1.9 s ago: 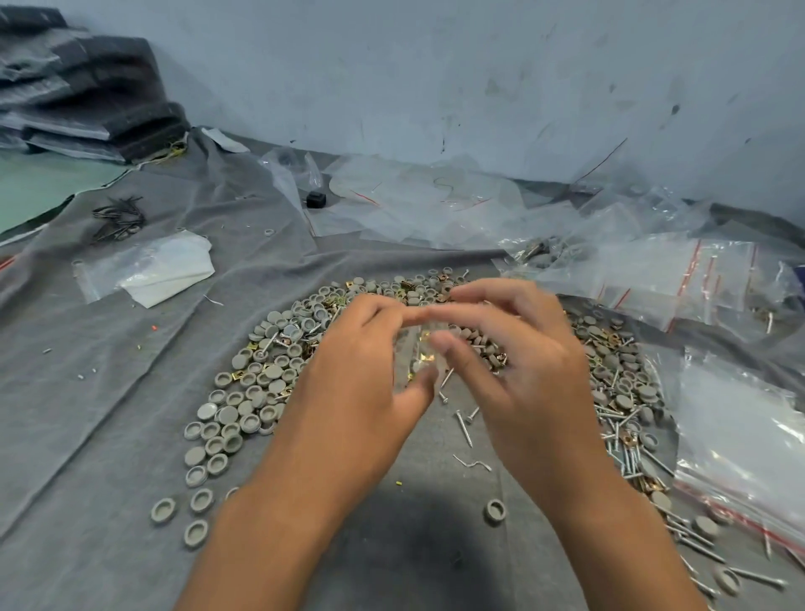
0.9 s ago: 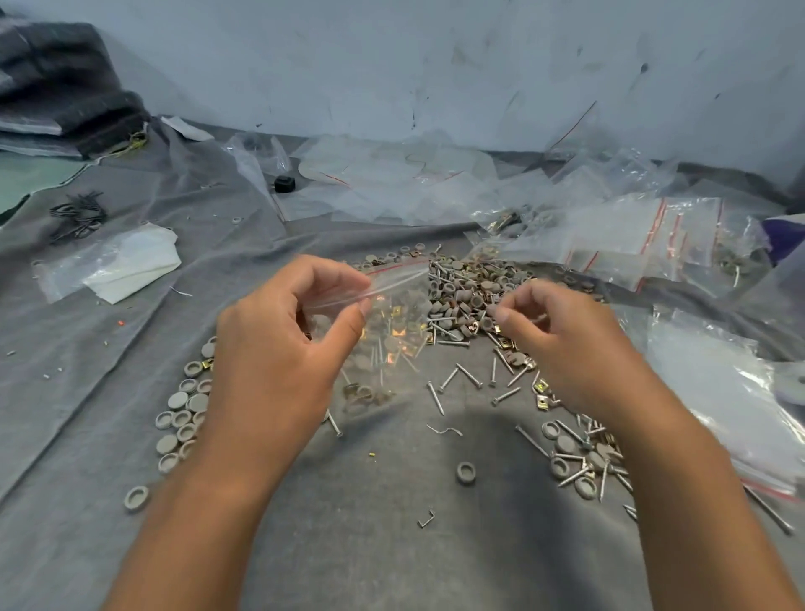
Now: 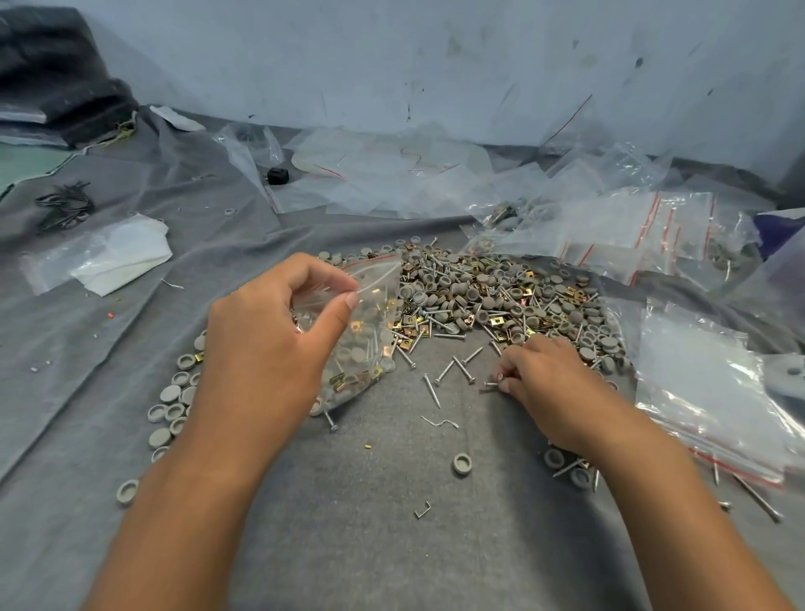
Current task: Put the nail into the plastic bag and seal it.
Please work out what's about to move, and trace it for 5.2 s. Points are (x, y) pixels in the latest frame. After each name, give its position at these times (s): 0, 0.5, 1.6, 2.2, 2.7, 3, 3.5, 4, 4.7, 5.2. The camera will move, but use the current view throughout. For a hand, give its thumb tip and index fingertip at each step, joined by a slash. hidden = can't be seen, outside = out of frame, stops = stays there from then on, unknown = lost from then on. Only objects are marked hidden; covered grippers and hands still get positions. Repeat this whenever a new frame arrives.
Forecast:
clear zip bag with red strip: (358, 330) (385, 341) (382, 335) (396, 333) (387, 342) (390, 337) (392, 332) (389, 332) (388, 333) (390, 344)
silver nail: (493, 384) (414, 299) hidden hidden hidden hidden hidden hidden hidden hidden
silver nail: (463, 369) (463, 369) (484, 360) (453, 264) (410, 300) hidden hidden hidden hidden hidden
pair of silver nails: (438, 382) (438, 382) (438, 382) (438, 382) (438, 382) (438, 382) (428, 387) (443, 370) (442, 252) (416, 290)
left hand: (360, 295)/(358, 293) (412, 339)/(408, 332) (398, 330)/(398, 327) (414, 341)/(415, 332) (412, 342)/(412, 331) (405, 340)/(403, 333) (404, 338)/(404, 330) (404, 340)/(402, 331) (408, 332)/(406, 326) (412, 336)/(412, 326)
right hand: (494, 375)/(492, 376) (434, 300)/(410, 278) (491, 364)/(477, 342) (441, 288)/(450, 230) (417, 296)/(416, 263) (451, 284)/(449, 271) (414, 391)/(425, 381) (454, 382)/(443, 371) (440, 276)/(424, 264) (411, 309)/(401, 299)

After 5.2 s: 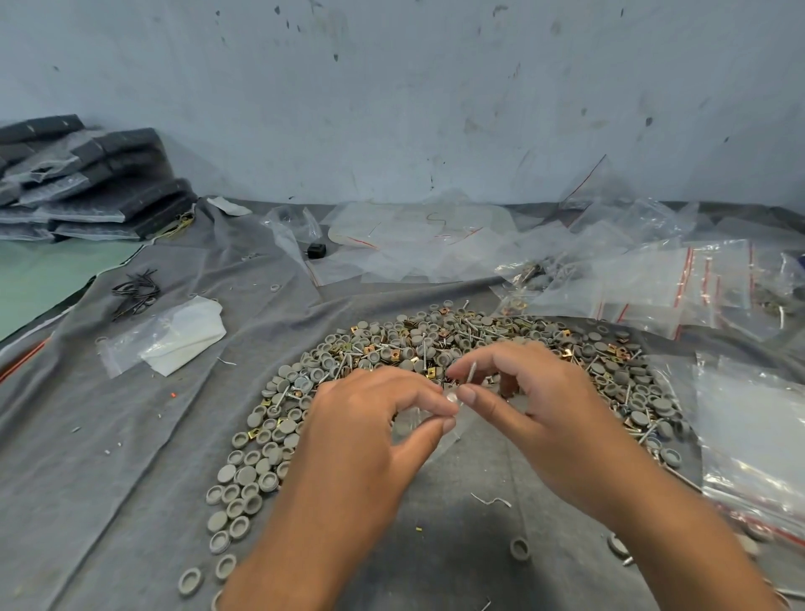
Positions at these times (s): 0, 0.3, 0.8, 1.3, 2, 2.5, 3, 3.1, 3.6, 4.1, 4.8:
clear zip bag with red strip: (440, 428) (446, 415) (447, 417) (470, 438) (483, 448) (490, 438) (487, 431) (487, 430) (489, 429) (485, 445) (490, 449)
left hand: (462, 420)/(461, 409) (456, 415)/(456, 406) (436, 386)/(432, 374) (470, 396)/(449, 358) (483, 406)/(466, 375) (485, 400)/(457, 369) (482, 393)/(441, 375) (488, 391)/(430, 381) (487, 378)/(413, 378) (478, 398)/(449, 373) (498, 407)/(460, 394)
right hand: (460, 394)/(448, 382) (482, 371)/(469, 359) (487, 370)/(490, 383) (504, 386)/(496, 393) (496, 393)/(489, 397) (506, 388)/(497, 393) (508, 383)/(503, 388) (512, 384)/(502, 390) (513, 392)/(512, 373) (494, 398)/(511, 367) (497, 407)/(525, 371)

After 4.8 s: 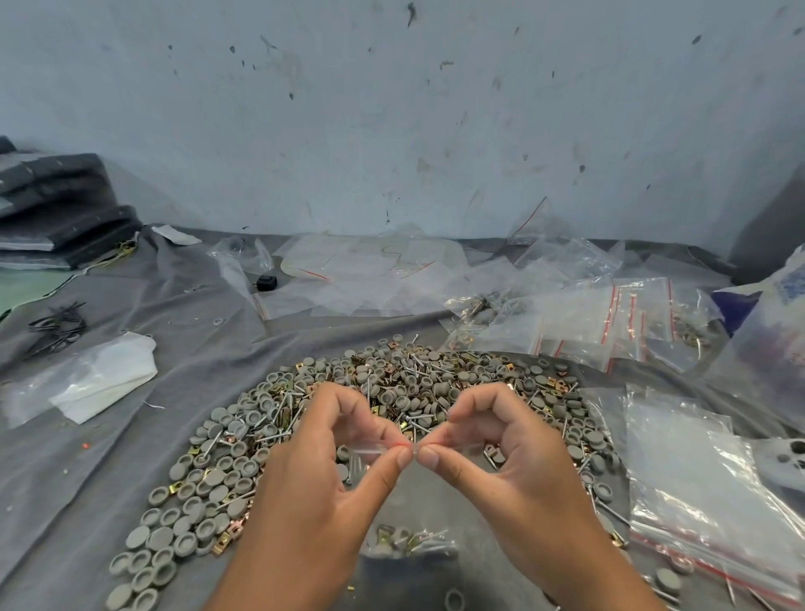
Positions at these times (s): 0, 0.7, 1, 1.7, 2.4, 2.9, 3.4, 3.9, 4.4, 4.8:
clear zip bag with red strip: (411, 501) (524, 274) (546, 303) stops
clear zip bag with red strip: hidden hidden (707, 484) (481, 409) (465, 424) (428, 443) (432, 450) (450, 443) (456, 440) (457, 438)
left hand: (418, 457)/(377, 446) (339, 398)/(324, 366) (348, 398)/(331, 368) (536, 467)/(515, 433) (477, 459)/(457, 444) (382, 472)/(414, 450) (472, 500)/(474, 444) (498, 510)/(488, 435) (511, 514)/(511, 442) (511, 514)/(512, 441)
right hand: (415, 458)/(446, 418) (562, 235)/(567, 233) (659, 451)/(674, 431) (521, 402)/(513, 416) (492, 427)/(477, 434) (433, 501)/(428, 481) (559, 456)/(548, 439) (601, 476)/(592, 472) (616, 508)/(613, 496) (617, 492)/(607, 483)

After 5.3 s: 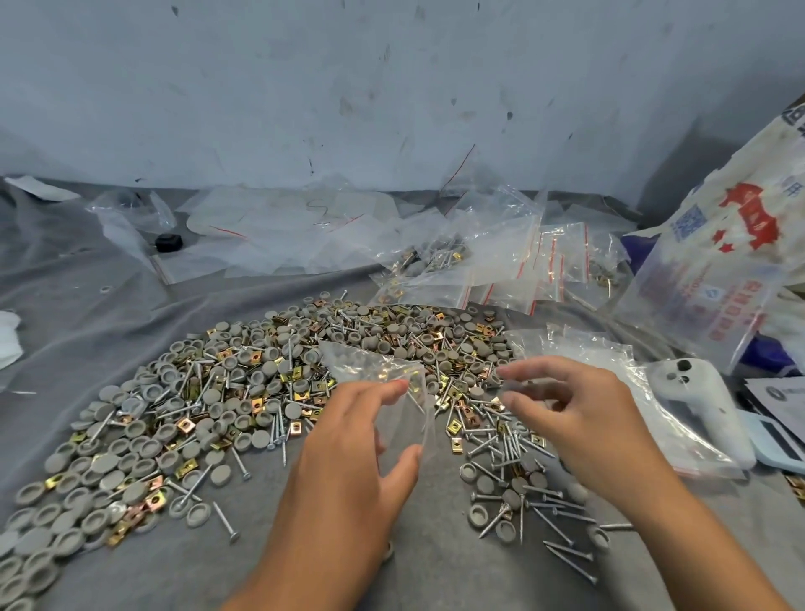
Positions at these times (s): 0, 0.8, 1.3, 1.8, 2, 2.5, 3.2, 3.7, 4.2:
clear zip bag with red strip: (384, 393) (394, 380) (347, 391) (341, 411) (348, 411) (355, 423) (360, 418) (360, 420) (366, 426)
left hand: (427, 454)/(423, 381) (419, 444)/(409, 366) (398, 440)/(375, 329) (385, 450)/(378, 370) (384, 452)/(376, 369) (404, 468)/(400, 382) (405, 468)/(397, 376) (403, 471)/(394, 376) (406, 473)/(398, 382)
right hand: (500, 398)/(494, 377) (425, 401)/(449, 394) (467, 505)/(461, 472) (389, 520)/(392, 496) (371, 559)/(363, 534) (389, 429)/(395, 395) (465, 487)/(452, 469) (481, 485)/(478, 480) (440, 446)/(450, 429)

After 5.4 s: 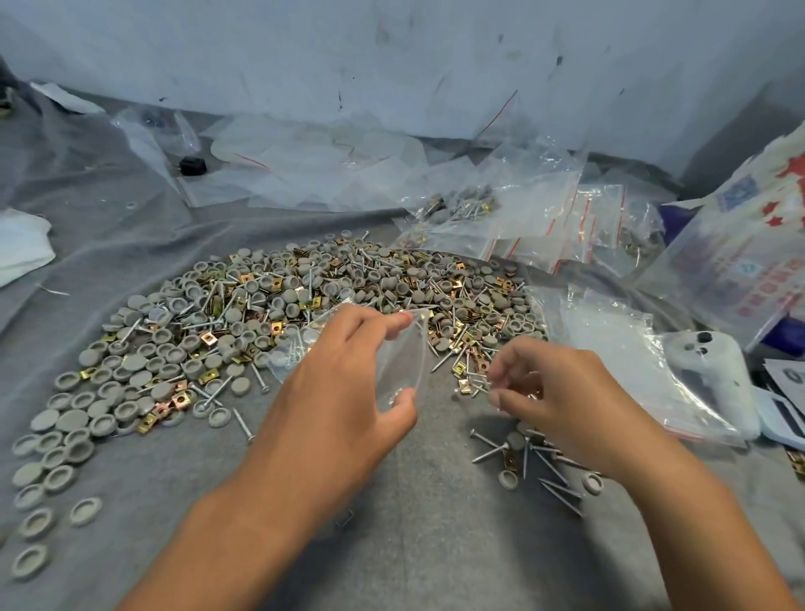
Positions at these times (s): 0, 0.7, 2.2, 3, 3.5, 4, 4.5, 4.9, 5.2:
clear zip bag with red strip: (387, 353) (394, 350) (389, 351) (362, 334) (363, 333) (365, 336) (376, 340) (385, 344) (377, 338)
left hand: (421, 393)/(421, 309) (427, 392)/(423, 308) (420, 394)/(418, 306) (382, 369)/(373, 289) (383, 369)/(376, 287) (387, 372)/(379, 288) (398, 379)/(389, 295) (408, 383)/(405, 299) (398, 378)/(389, 295)
right hand: (488, 395)/(491, 383) (433, 342)/(441, 324) (459, 352)/(472, 324) (415, 367)/(418, 370) (453, 346)/(448, 347) (479, 382)/(476, 368) (478, 330)/(468, 326) (397, 348)/(406, 324) (451, 379)/(455, 369)

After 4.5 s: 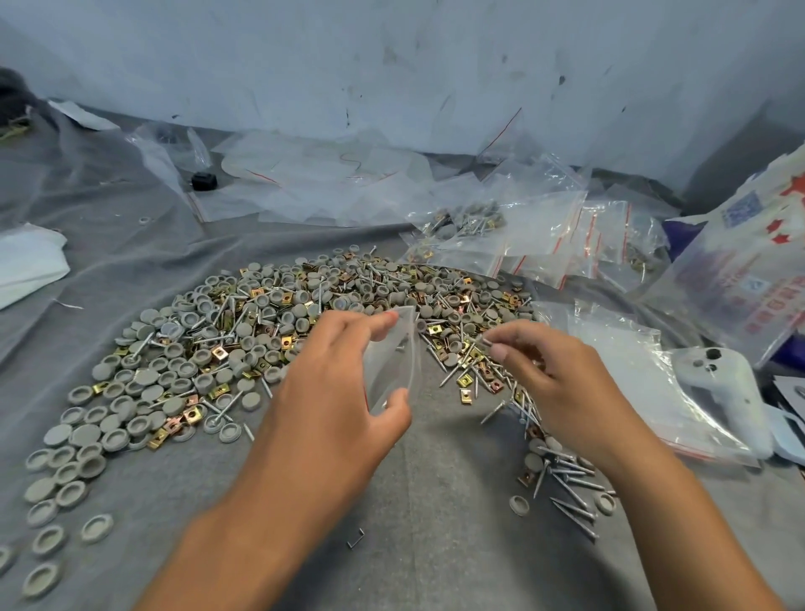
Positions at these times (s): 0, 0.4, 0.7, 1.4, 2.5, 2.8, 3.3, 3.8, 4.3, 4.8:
brass square clip: (465, 396) (465, 396) (465, 396) (465, 396) (465, 396) (445, 387) (448, 381) (449, 375) (348, 323) hidden
left hand: (409, 395)/(401, 312) (420, 399)/(417, 315) (410, 394)/(402, 311) stops
right hand: (488, 346)/(478, 342) (410, 364)/(418, 341) (460, 394)/(463, 385) (479, 380)/(463, 377) (453, 386)/(446, 379) (446, 393)/(454, 385) (441, 387)/(451, 383) (448, 374)/(448, 373) (419, 341)/(417, 333) (441, 350)/(434, 335)

